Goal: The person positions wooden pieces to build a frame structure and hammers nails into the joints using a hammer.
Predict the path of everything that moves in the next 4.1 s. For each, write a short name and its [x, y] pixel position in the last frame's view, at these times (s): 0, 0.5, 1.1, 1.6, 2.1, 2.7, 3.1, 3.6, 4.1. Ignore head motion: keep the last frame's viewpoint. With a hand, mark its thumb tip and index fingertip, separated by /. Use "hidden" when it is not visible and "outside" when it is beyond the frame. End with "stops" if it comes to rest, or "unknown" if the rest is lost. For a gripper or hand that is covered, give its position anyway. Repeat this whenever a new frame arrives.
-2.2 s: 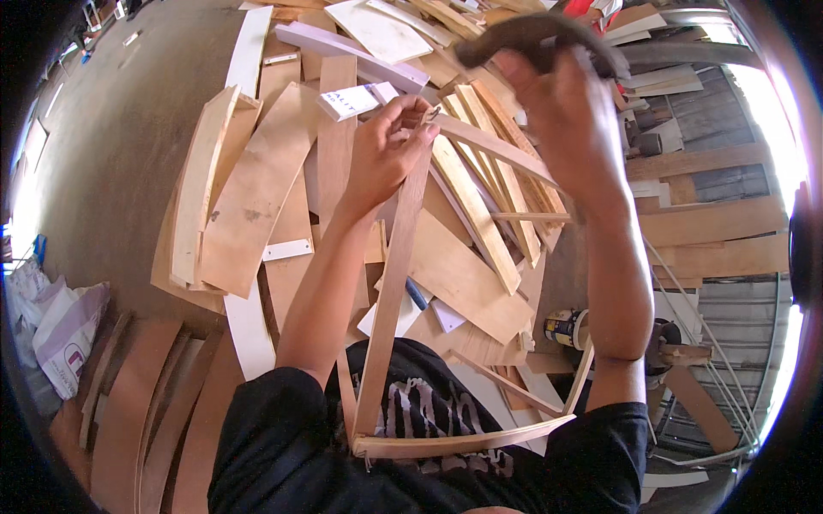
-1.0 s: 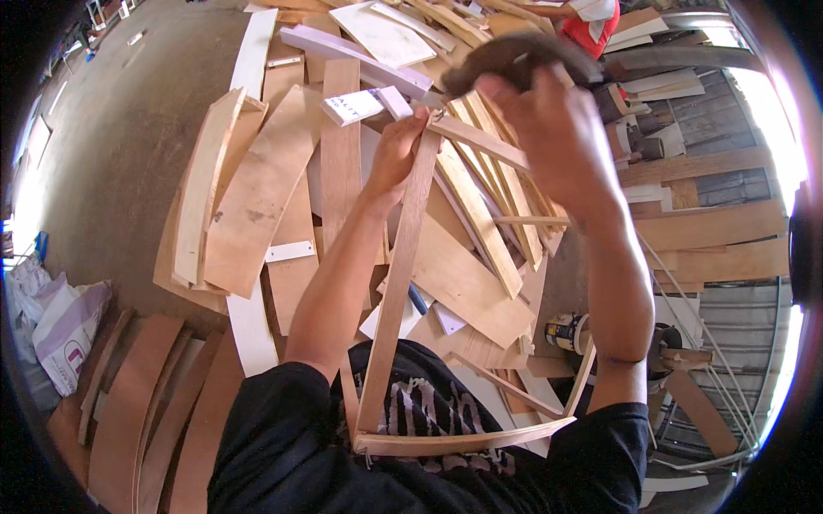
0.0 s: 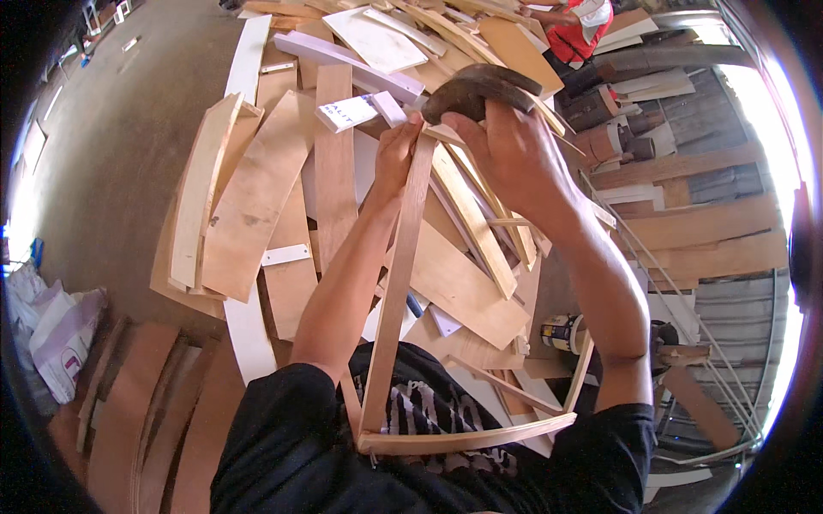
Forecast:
claw hammer: [484, 87] [534, 41] [496, 58] [524, 84] [507, 66] [482, 89] [513, 67] [528, 59] [483, 99]
left hand: [414, 116]/[438, 133] [410, 113]/[431, 132] [411, 115]/[429, 125] [405, 116]/[426, 124] [409, 115]/[418, 122] [415, 118]/[424, 124] [415, 119]/[426, 134] [409, 122]/[428, 130] [412, 123]/[431, 125]
right hand: [474, 127]/[485, 113] [490, 95]/[510, 87] [479, 96]/[495, 88] [477, 100]/[508, 108] [487, 100]/[503, 93] [478, 122]/[478, 109] [487, 109]/[503, 96] [495, 91]/[515, 89] [486, 106]/[492, 96]

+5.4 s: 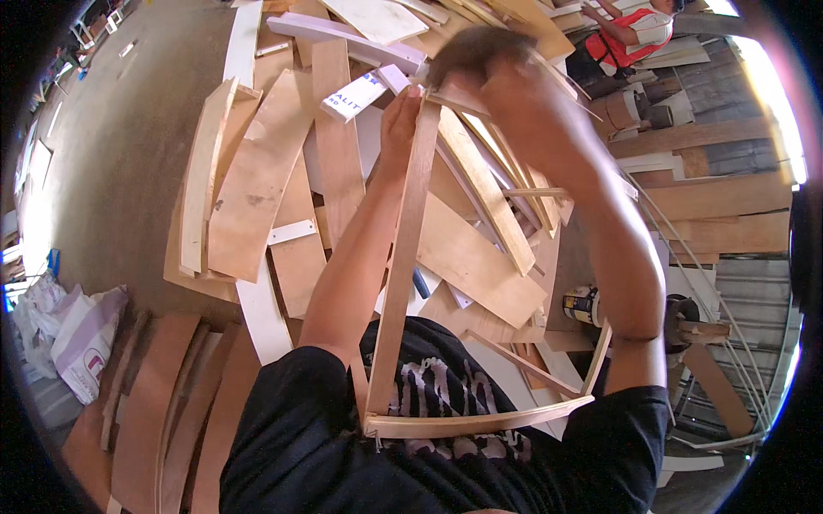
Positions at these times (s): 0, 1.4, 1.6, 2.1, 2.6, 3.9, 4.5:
claw hammer: [478, 49] [485, 35] [473, 53] [488, 25] [483, 47] [663, 326] [607, 408]
wooden slat frame: [404, 254] [398, 259] [403, 258] [398, 259] [402, 262] [389, 255] [380, 247]
left hand: [406, 93]/[430, 96] [407, 94]/[428, 104] [410, 96]/[430, 105] [409, 96]/[430, 102] [414, 100]/[429, 99] [413, 112]/[426, 93] [411, 104]/[424, 90]
right hand: [471, 80]/[474, 60] [466, 76]/[488, 61] [462, 80]/[482, 69] [465, 68]/[489, 63] [460, 77]/[491, 76] [636, 325]/[648, 314] [597, 388]/[609, 386]

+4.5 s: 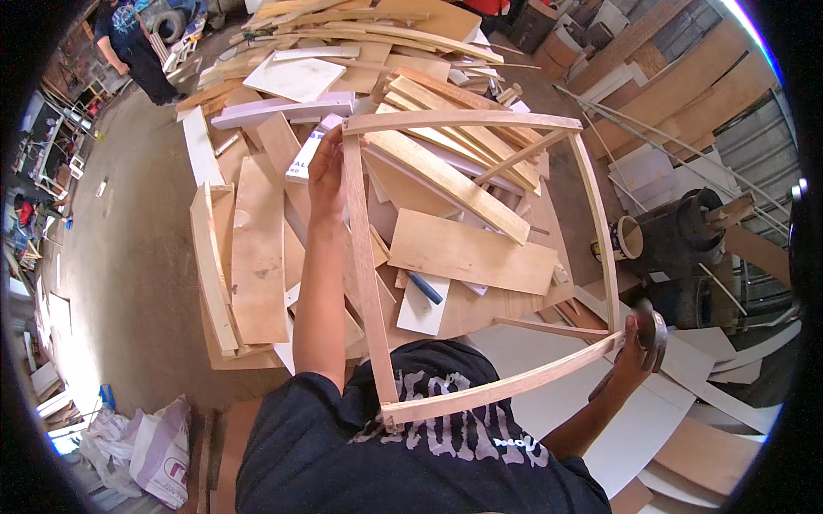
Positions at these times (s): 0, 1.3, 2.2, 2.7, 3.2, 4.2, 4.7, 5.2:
claw hammer: [649, 334] [673, 143] [547, 45] [585, 73] [637, 250] [631, 155] [633, 140] [622, 119]
wooden slat frame: [365, 267] [398, 249] [447, 292] [447, 322] [478, 329] [563, 306] [580, 284] [608, 270]
left hand: [342, 143]/[350, 126] [260, 145]/[253, 124] [320, 350]/[288, 328] [310, 355]/[289, 329] [299, 354]/[284, 320] [431, 438]/[405, 424] [472, 422]/[426, 411] [556, 406]/[532, 412]
right hand: [630, 318]/[643, 312] [652, 138]/[648, 148] [532, 57]/[530, 52] [554, 75]/[553, 76] [622, 246]/[616, 234] [617, 194]/[609, 151] [623, 172]/[609, 139] [622, 153]/[600, 119]

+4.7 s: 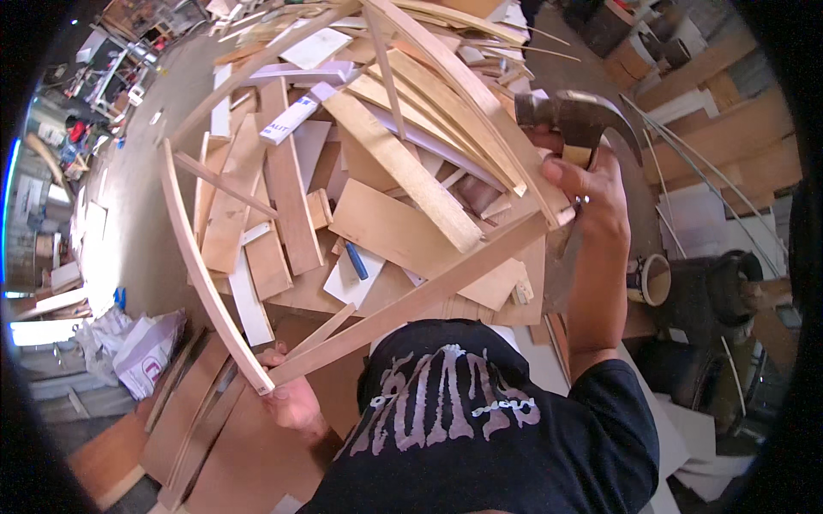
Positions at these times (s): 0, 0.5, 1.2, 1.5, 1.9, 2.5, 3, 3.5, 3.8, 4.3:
claw hammer: [579, 122] [569, 92] [465, 38] [449, 31] [435, 35] [444, 67] [465, 111] [461, 111] [467, 111] [474, 120]
wooden slat frame: [411, 303] [487, 303] [471, 239] [461, 197] [445, 194] [408, 229] [422, 227] [418, 222] [423, 228] [457, 202]
left hand: [279, 387]/[251, 355] [384, 429]/[355, 418] [442, 390]/[406, 394] [441, 363]/[412, 368] [425, 358]/[405, 365] [421, 377]/[393, 380] [413, 394]/[384, 395] [418, 383]/[382, 386] [463, 358]/[437, 392] [472, 99]/[443, 85]
right hand: [542, 167]/[542, 120] [554, 140]/[535, 91] [462, 70]/[442, 53] [444, 58]/[427, 49] [432, 62]/[413, 57] [453, 92]/[435, 87] [450, 146]/[443, 121] [439, 141]/[436, 121] [447, 139]/[443, 121] [453, 141]/[451, 120]

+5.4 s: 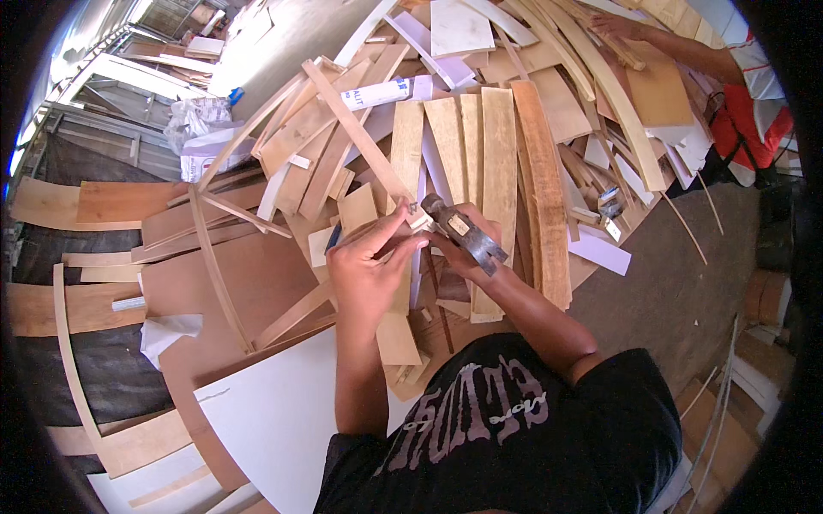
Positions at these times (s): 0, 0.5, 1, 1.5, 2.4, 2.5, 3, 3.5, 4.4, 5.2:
claw hammer: [464, 233] [466, 228] [473, 222] [472, 226] [438, 111] [427, 147] [428, 159] [424, 149] [428, 152] [437, 162]
left hand: [418, 236]/[405, 205] [416, 229]/[405, 202] [417, 222]/[395, 188] [417, 227]/[395, 190] stops
right hand: [427, 237]/[443, 217] [427, 233]/[444, 215] [431, 226]/[449, 210] [432, 228]/[450, 211] [414, 176]/[435, 144] [411, 193]/[433, 163] [404, 202]/[426, 172] [391, 217]/[412, 178] [409, 208]/[440, 175] [415, 209]/[412, 171]

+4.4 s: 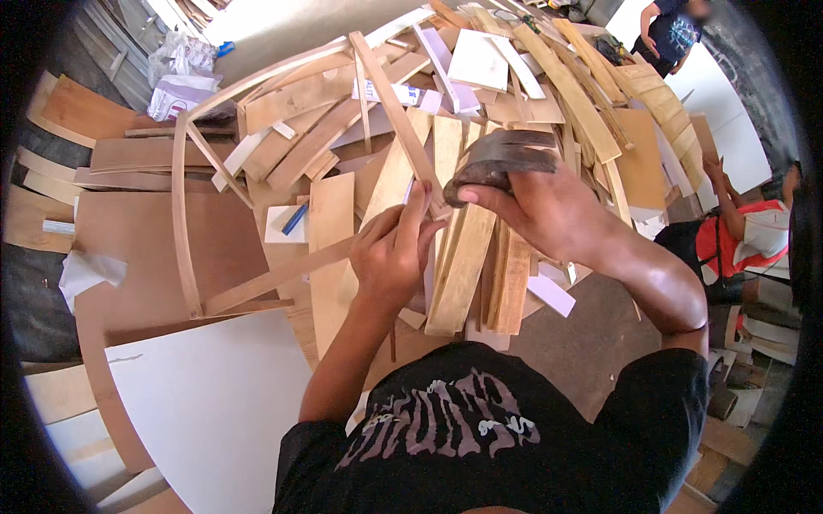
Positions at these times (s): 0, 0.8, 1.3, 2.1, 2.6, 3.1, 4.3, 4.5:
claw hammer: [499, 157] [510, 167] [539, 135] [502, 180] [492, 194] [497, 213] [528, 149] [513, 150]
wooden slat frame: [314, 261] [318, 261] [314, 265] [286, 279] [265, 284] [275, 289] [283, 284] [284, 282]
left hand: [436, 225]/[417, 184] [441, 224]/[422, 183] [440, 231]/[421, 186] [435, 189]/[428, 213] [418, 196]/[407, 224] [424, 212]/[418, 232] [427, 198]/[430, 222] [427, 198]/[431, 216]
right hand: [473, 198]/[492, 180] [479, 200]/[480, 167] [496, 179]/[505, 163] [476, 218]/[492, 196] [459, 234]/[472, 205] [460, 247]/[473, 217] [469, 220]/[483, 193] [470, 207]/[493, 195]

